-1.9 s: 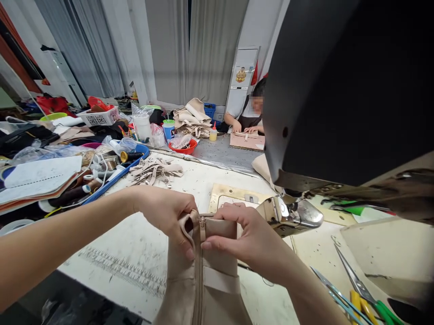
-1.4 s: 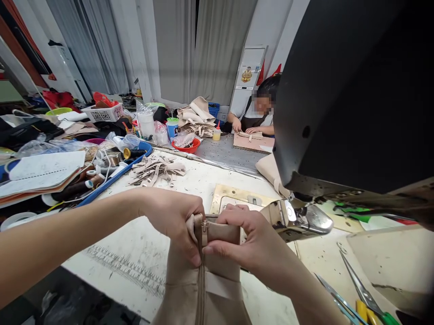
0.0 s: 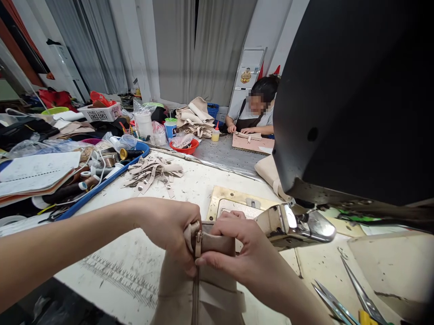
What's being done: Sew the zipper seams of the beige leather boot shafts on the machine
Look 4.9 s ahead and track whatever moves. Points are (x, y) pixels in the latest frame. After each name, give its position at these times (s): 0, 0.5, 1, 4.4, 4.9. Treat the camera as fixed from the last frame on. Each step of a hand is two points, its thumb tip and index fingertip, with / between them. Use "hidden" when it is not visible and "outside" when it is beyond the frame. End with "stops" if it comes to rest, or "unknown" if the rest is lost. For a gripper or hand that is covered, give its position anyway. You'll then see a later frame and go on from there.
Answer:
beige leather boot shaft with zipper: (197, 283) (198, 285) (197, 280) (285, 255) (244, 242)
left hand: (189, 281)/(187, 263) (193, 276)/(187, 257) (196, 250)/(193, 246) unknown
right hand: (197, 256)/(221, 262) (203, 246)/(205, 231) (208, 228)/(200, 234) (358, 275)/(352, 244) (285, 211)/(290, 212)

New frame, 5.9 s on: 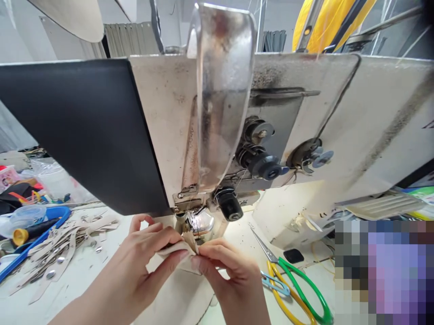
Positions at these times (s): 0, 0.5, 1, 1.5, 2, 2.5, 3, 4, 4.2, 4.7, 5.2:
beige leather boot shaft with zipper: (182, 284) (174, 292) (178, 300) (177, 306) (167, 307) (164, 310) (164, 310) (166, 308) (169, 310) (166, 309) (165, 312)
left hand: (181, 245)/(187, 249) (181, 235)/(180, 245) (172, 253)/(184, 269) (170, 262)/(194, 269) (181, 252)/(187, 263) (178, 250)/(182, 261) (175, 249)/(178, 259) (176, 256)/(177, 251) (174, 256)/(182, 270) (177, 251)/(185, 255) (174, 250)/(184, 257)
right hand: (195, 257)/(190, 258) (192, 267)/(191, 249) (196, 263)/(192, 270) (198, 270)/(190, 276) (190, 267)/(185, 276) (186, 260)/(178, 266) (186, 260)/(181, 262) (186, 254)/(178, 259) (188, 253)/(182, 254) (188, 260)/(179, 255) (186, 264)/(176, 257)

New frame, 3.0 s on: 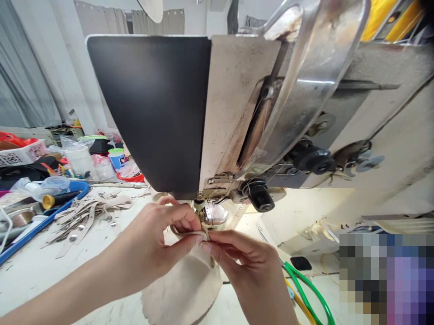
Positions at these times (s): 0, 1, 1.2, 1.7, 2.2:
left hand: (196, 232)/(199, 241) (193, 239)/(197, 233) (193, 238)/(202, 250) (197, 233)/(205, 239) (195, 232)/(204, 239)

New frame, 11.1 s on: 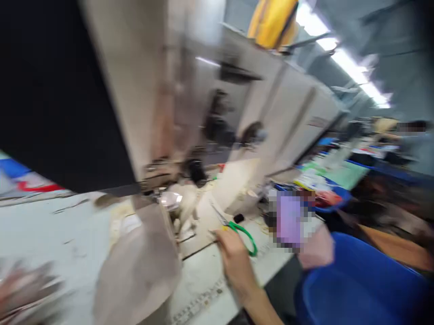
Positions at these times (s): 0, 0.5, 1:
light blue thread snips: (217, 236) outside outside
right hand: (224, 237)/(215, 232) outside outside

